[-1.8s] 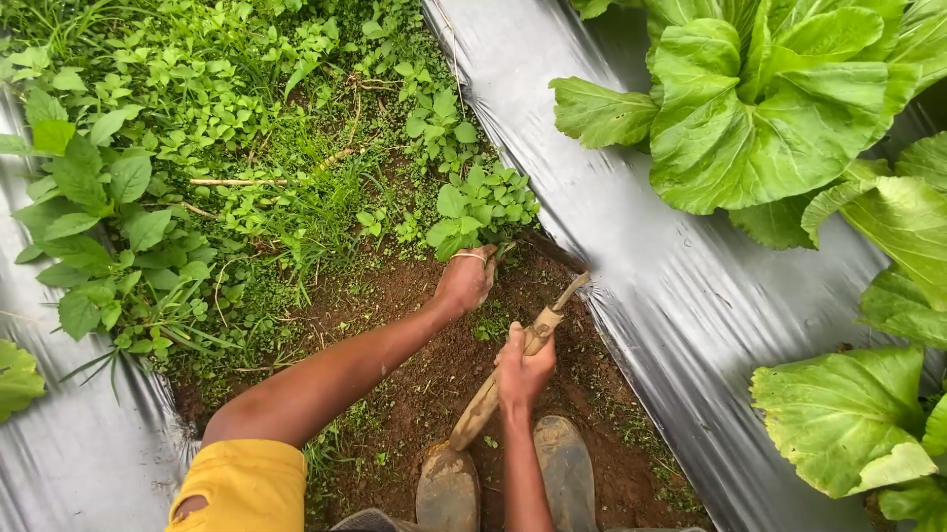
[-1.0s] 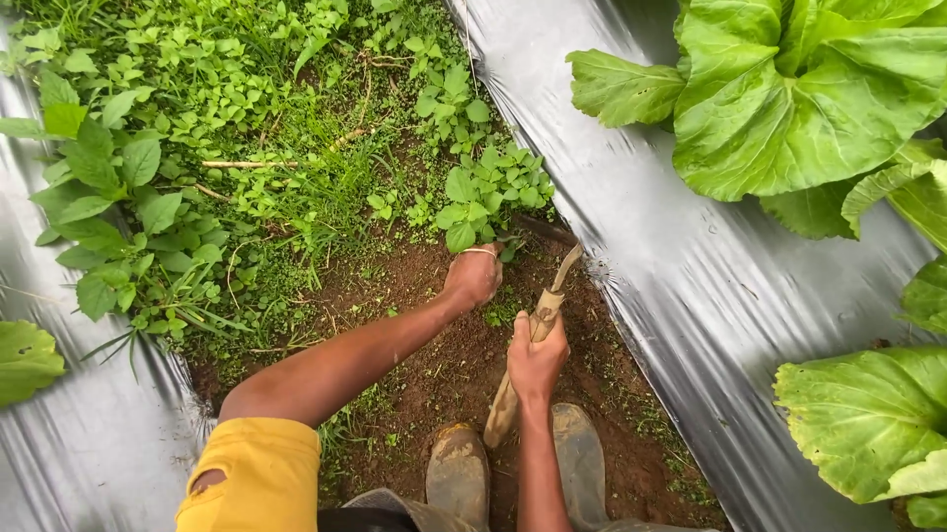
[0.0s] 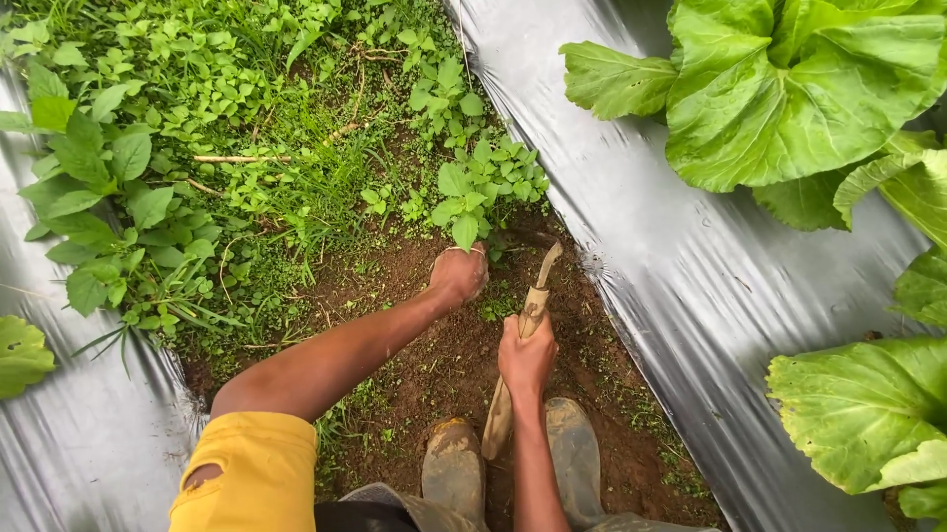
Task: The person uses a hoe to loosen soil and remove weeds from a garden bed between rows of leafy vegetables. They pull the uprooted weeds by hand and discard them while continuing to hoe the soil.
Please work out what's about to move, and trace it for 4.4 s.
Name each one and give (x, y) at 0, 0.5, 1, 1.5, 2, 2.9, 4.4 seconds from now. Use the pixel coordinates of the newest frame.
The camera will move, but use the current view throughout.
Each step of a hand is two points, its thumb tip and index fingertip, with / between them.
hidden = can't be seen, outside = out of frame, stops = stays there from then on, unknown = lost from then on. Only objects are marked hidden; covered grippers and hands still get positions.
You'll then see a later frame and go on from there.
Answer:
wooden-handled hand hoe: (533, 310) (535, 316) (550, 319) (528, 309) (565, 319) (530, 313) (517, 294)
left hand: (486, 256)/(477, 281) (493, 270)/(486, 276) (510, 245)/(496, 242) (503, 268)/(491, 267) (517, 291)/(498, 246) (492, 265)/(483, 266) (479, 277)/(467, 278)
right hand: (515, 324)/(517, 331) (517, 328)/(518, 336) (529, 321)/(531, 327) (513, 321)/(511, 327) (540, 326)/(537, 335) (507, 318)/(509, 328) (499, 300)/(499, 307)

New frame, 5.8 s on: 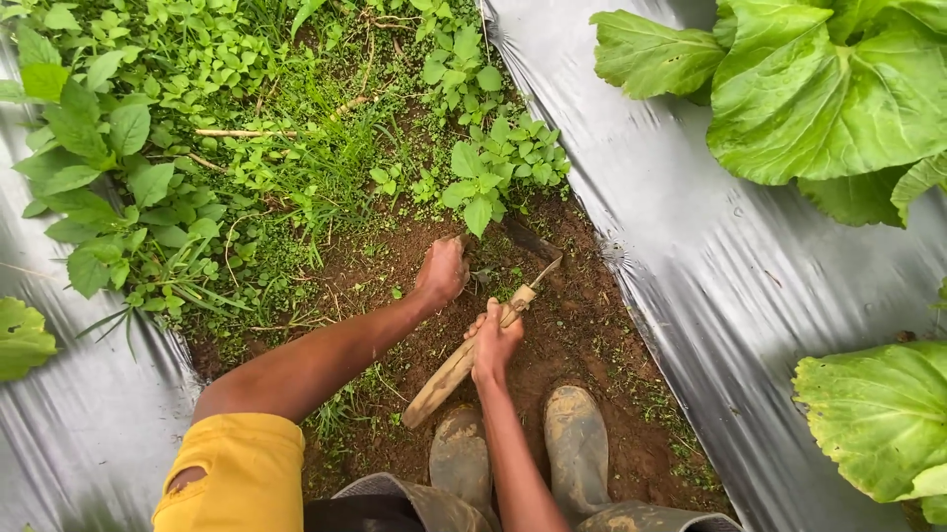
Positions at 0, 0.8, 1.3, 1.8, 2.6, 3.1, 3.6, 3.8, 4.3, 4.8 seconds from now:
wooden-handled hand hoe: (512, 307) (515, 322) (502, 322) (491, 342) (470, 355) (490, 325) (486, 334) (513, 327) (460, 369) (468, 350)
left hand: (465, 269)/(470, 258) (476, 280)/(491, 267) (481, 290)/(476, 284) (491, 288)/(490, 258) (444, 305)/(469, 290) (451, 300)/(457, 260) (475, 306)/(443, 232) (487, 311)/(475, 238) (414, 357)/(427, 340) (371, 430)/(404, 386)
right hand: (494, 304)/(491, 312) (495, 314)/(492, 322) (482, 314)/(478, 321) (470, 332)/(463, 344) (453, 344)/(444, 360) (470, 322)/(467, 335) (464, 334)/(465, 346) (493, 321)/(490, 333) (436, 363)/(438, 376) (446, 345)/(452, 355)

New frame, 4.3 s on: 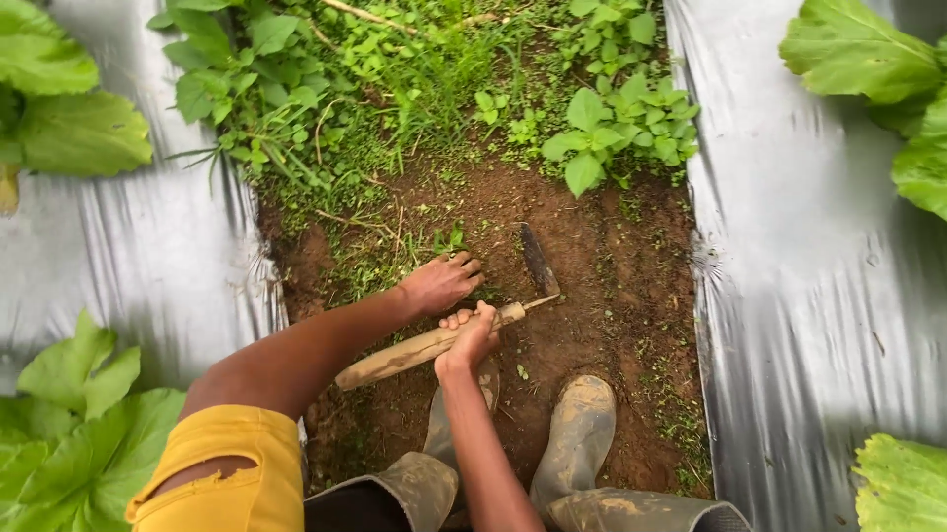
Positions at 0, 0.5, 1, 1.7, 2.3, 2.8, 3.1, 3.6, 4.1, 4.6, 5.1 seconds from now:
wooden-handled hand hoe: (499, 318) (515, 302) (465, 306) (490, 281) (506, 278) (600, 285) (624, 294) (634, 264) (610, 242) stops
broad-leaved weed clump: (599, 134) (599, 134) (599, 134) (599, 134) (599, 134) (599, 134) (599, 134) (604, 107) hidden hidden hidden
left hand: (458, 291)/(476, 280) (397, 343)/(441, 314) (402, 303)/(393, 291) (433, 233)/(423, 202) (394, 244)/(394, 245) (445, 261)/(445, 257) (656, 203)/(658, 189) (636, 150)/(662, 124) (600, 147)/(607, 150) (591, 153)/(591, 158) (600, 154)/(596, 151)
right hand: (478, 305)/(475, 317) (496, 289)/(498, 302) (439, 304)/(441, 314) (471, 296)/(475, 307) (485, 290)/(487, 296) (579, 268)/(574, 281) (606, 271)/(608, 275) (613, 246)/(608, 257) (594, 231)/(585, 234) stops

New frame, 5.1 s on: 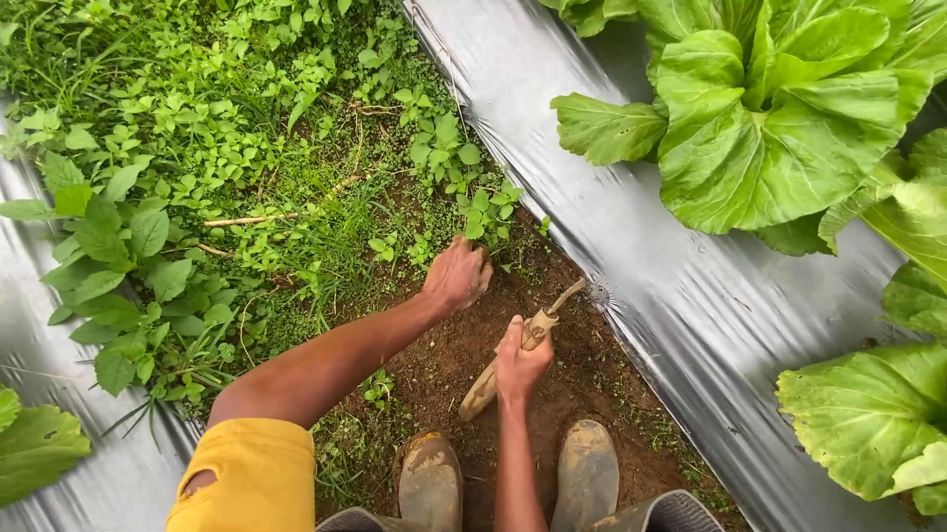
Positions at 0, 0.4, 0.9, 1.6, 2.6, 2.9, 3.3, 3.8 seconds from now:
wooden-handled hand hoe: (536, 331) (536, 323) (517, 319) (517, 323) (567, 339) stops
broad-leaved weed clump: hidden hidden (458, 310) (447, 313) (455, 241) (452, 238) (413, 277) (484, 287)
left hand: (489, 267)/(485, 263) (480, 257)/(469, 235) (480, 273)/(476, 277) (475, 280)/(470, 286) (548, 250)/(529, 232) (528, 244)/(532, 232) (486, 254)/(484, 251) (519, 243)/(514, 232)
right hand: (518, 323)/(514, 331) (515, 316)/(512, 327) (501, 320)/(499, 328) (502, 325)/(501, 336) (545, 328)/(546, 336) stops

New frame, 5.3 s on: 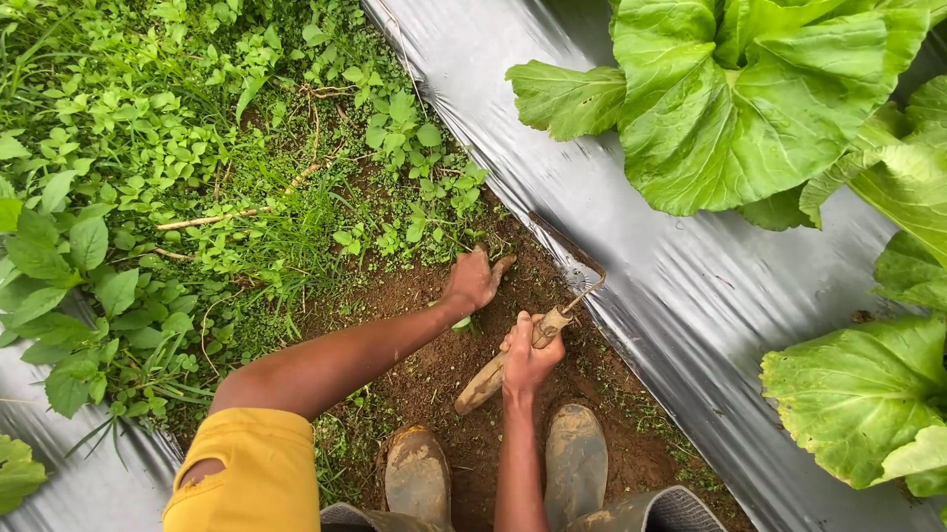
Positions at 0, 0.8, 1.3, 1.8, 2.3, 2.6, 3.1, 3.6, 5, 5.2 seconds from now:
wooden-handled hand hoe: (546, 328) (540, 326) (520, 324) (501, 312) (501, 312) (500, 313) (511, 314) (499, 305) (501, 313) (504, 318)
broad-leaved weed clump: (462, 319) (446, 294) (437, 280) (392, 244) (399, 269) (400, 267) (381, 272) (391, 273) (413, 313) (402, 322)
left hand: (508, 263)/(489, 268) (513, 281)/(498, 279) (501, 281)/(494, 276) (452, 239)/(450, 212) (457, 257)/(460, 241) (462, 259)/(468, 244) (457, 259)/(452, 243) (460, 245)/(441, 210) (446, 269)/(445, 260) (444, 271)/(443, 261)
right hand: (522, 319)/(526, 325) (516, 322)/(517, 326) (497, 323)/(496, 328) (481, 311)/(479, 317) (480, 308)/(477, 318) (481, 310)/(479, 321) (490, 306)/(485, 310) (482, 304)/(479, 311) (486, 314)/(482, 325) (486, 319)/(481, 330)

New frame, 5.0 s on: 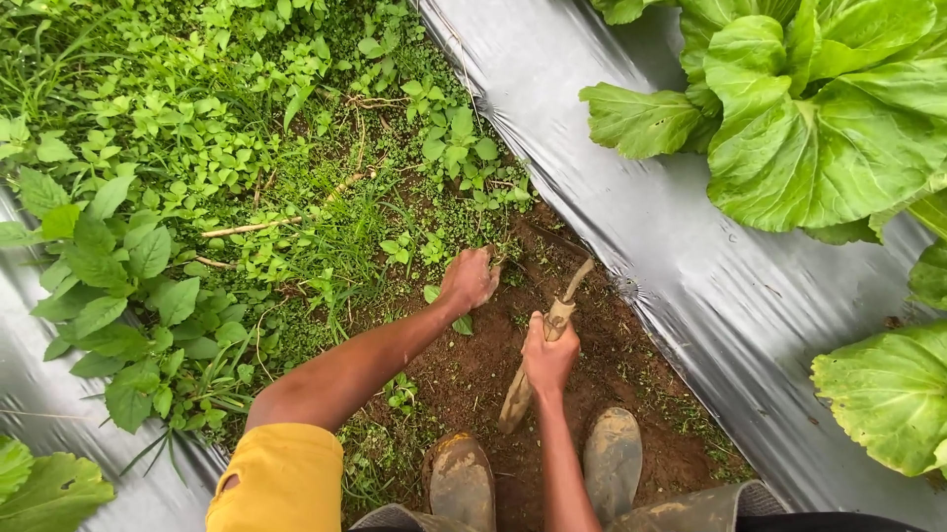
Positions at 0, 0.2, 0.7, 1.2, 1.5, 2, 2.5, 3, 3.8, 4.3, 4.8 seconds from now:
wooden-handled hand hoe: (556, 321) (559, 325) (574, 325) (570, 320) (588, 330) (563, 325) (540, 327) (542, 308) (543, 318) (530, 311) (566, 319)
broad-leaved weed clump: (460, 321) (447, 330) (426, 292) (451, 289) (463, 293) (456, 327) (457, 333) (453, 329) (453, 331) (439, 338) (443, 299)
left hand: (495, 278)/(490, 269) (490, 279)/(486, 270) (508, 280)/(491, 253) (545, 278)/(514, 259) (542, 266)/(522, 261) (504, 280)/(502, 275) (494, 268)/(478, 232) (490, 277)/(484, 265) (491, 282)/(482, 282) (476, 287)/(470, 284) (508, 265)/(498, 230)
right hand: (540, 321)/(538, 332) (540, 326)/(537, 336) (553, 321)/(552, 330) (551, 322)/(547, 327) (562, 324)/(562, 331) (545, 328)/(541, 334) (524, 333)/(523, 344) (522, 309)/(524, 321) (524, 320)/(521, 333) (514, 316)/(515, 329) (546, 320)/(543, 328)

